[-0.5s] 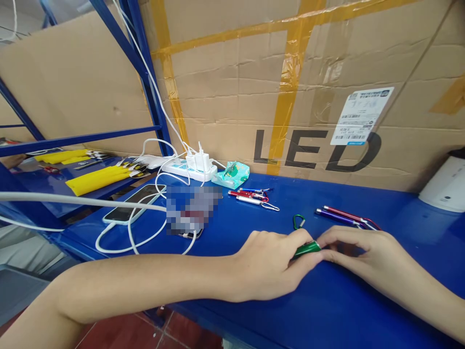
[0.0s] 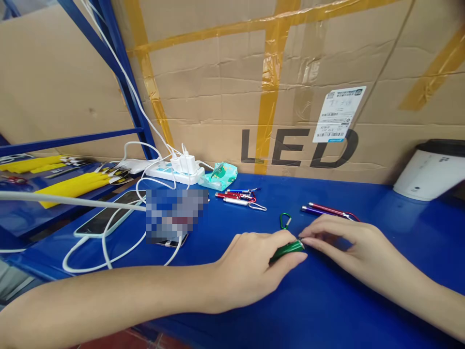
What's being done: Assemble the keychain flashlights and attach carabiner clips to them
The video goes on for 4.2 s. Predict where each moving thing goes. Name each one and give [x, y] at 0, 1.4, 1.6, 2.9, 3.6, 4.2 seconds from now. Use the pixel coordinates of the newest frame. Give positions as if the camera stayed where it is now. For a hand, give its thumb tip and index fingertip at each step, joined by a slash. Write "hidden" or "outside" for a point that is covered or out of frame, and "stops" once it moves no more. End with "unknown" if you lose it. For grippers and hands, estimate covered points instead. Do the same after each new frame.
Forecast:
green flashlight body: [288, 249] [298, 265] [298, 264] [290, 248] [296, 258] [299, 266]
silver end cap with ring: hidden [313, 266] [312, 265] [311, 251] [307, 261] [310, 268]
left hand: [302, 253]/[295, 259] [294, 265]/[303, 273] [293, 264]/[300, 270] [293, 250]/[300, 256] [289, 257]/[293, 270] [293, 263]/[298, 275]
right hand: [303, 240]/[302, 241] [313, 265]/[312, 268] [310, 267]/[308, 272] [325, 252]/[317, 254] [308, 260]/[308, 265] [313, 264]/[308, 273]

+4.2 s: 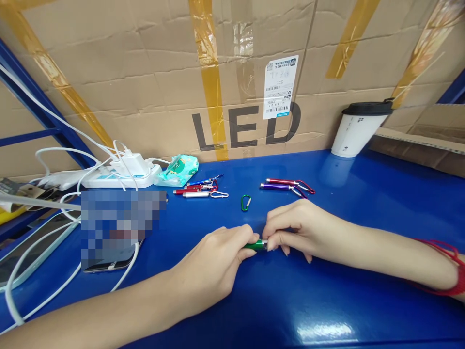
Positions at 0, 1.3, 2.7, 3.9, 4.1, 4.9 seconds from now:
green flashlight body: [254, 246] [230, 214] [241, 226] [255, 237] [252, 230] [250, 228]
silver end cap with ring: [265, 244] [241, 232] [263, 221] hidden hidden [263, 228]
left hand: [248, 246]/[254, 256] [236, 211]/[244, 208] [250, 227]/[254, 226] [250, 240]/[262, 241] [249, 236]/[265, 229] [250, 230]/[265, 230]
right hand: [264, 242]/[265, 249] [256, 207]/[254, 208] [262, 231]/[257, 220] [257, 236]/[271, 262] [258, 225]/[267, 253] [268, 230]/[271, 228]

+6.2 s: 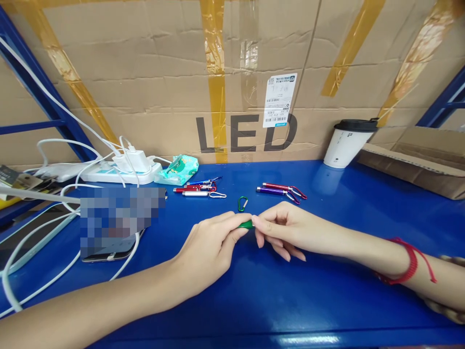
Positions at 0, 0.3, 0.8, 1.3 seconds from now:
green flashlight body: [246, 225] [235, 220] [244, 234] [243, 233]
silver end cap with ring: hidden [249, 217] [259, 234] [259, 232]
left hand: [242, 225]/[254, 228] [240, 220]/[250, 216] [248, 234]/[256, 243] [247, 234]/[257, 239]
right hand: [249, 222]/[256, 247] [255, 225]/[251, 211] [262, 231]/[261, 236] [254, 234]/[258, 240]

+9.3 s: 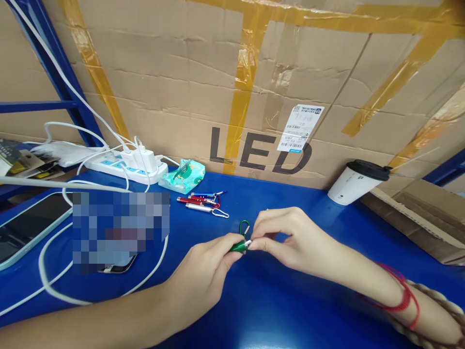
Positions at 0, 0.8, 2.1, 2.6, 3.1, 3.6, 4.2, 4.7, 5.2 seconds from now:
green flashlight body: [239, 247] [240, 251] [239, 249] [231, 241] [236, 252] [235, 260] [236, 257] [229, 242] [235, 256]
silver end cap with ring: [248, 243] [248, 244] hidden [242, 240] [247, 253] [244, 259] [244, 256] [243, 241] [250, 256]
left hand: [234, 247]/[245, 255] [234, 253]/[249, 250] [233, 250]/[244, 253] [232, 242]/[243, 241] [233, 252]/[245, 260] [228, 261]/[231, 271] [232, 254]/[239, 262] [234, 244]/[244, 244] [236, 257]/[239, 266]
right hand: [247, 246]/[250, 248] [247, 250]/[256, 279] [242, 245]/[249, 274] [245, 247]/[250, 241] [249, 248]/[259, 247] [252, 258]/[254, 268] [245, 251]/[250, 280] [251, 250]/[245, 231] [264, 252]/[254, 258]

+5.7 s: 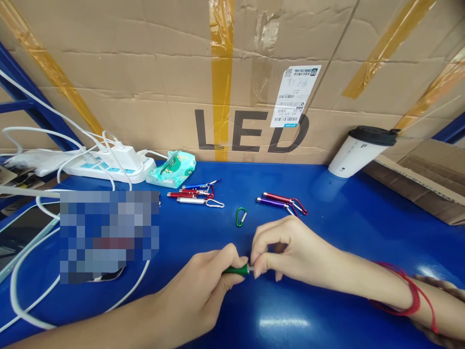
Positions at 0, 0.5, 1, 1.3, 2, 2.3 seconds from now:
green flashlight body: [237, 269] [234, 257] [223, 242] [228, 251] [231, 256] [233, 259]
silver end cap with ring: [251, 269] [250, 255] [240, 236] [246, 248] [244, 253] [247, 257]
left hand: [235, 268]/[231, 282] [235, 258]/[245, 263] [232, 241]/[241, 238] [235, 249]/[246, 251] [233, 257]/[231, 266] [234, 258]/[234, 268]
right hand: [250, 262]/[251, 271] [252, 264]/[251, 270] [244, 245]/[238, 227] [250, 252]/[247, 248] [245, 251]/[246, 255] [243, 263]/[247, 264]

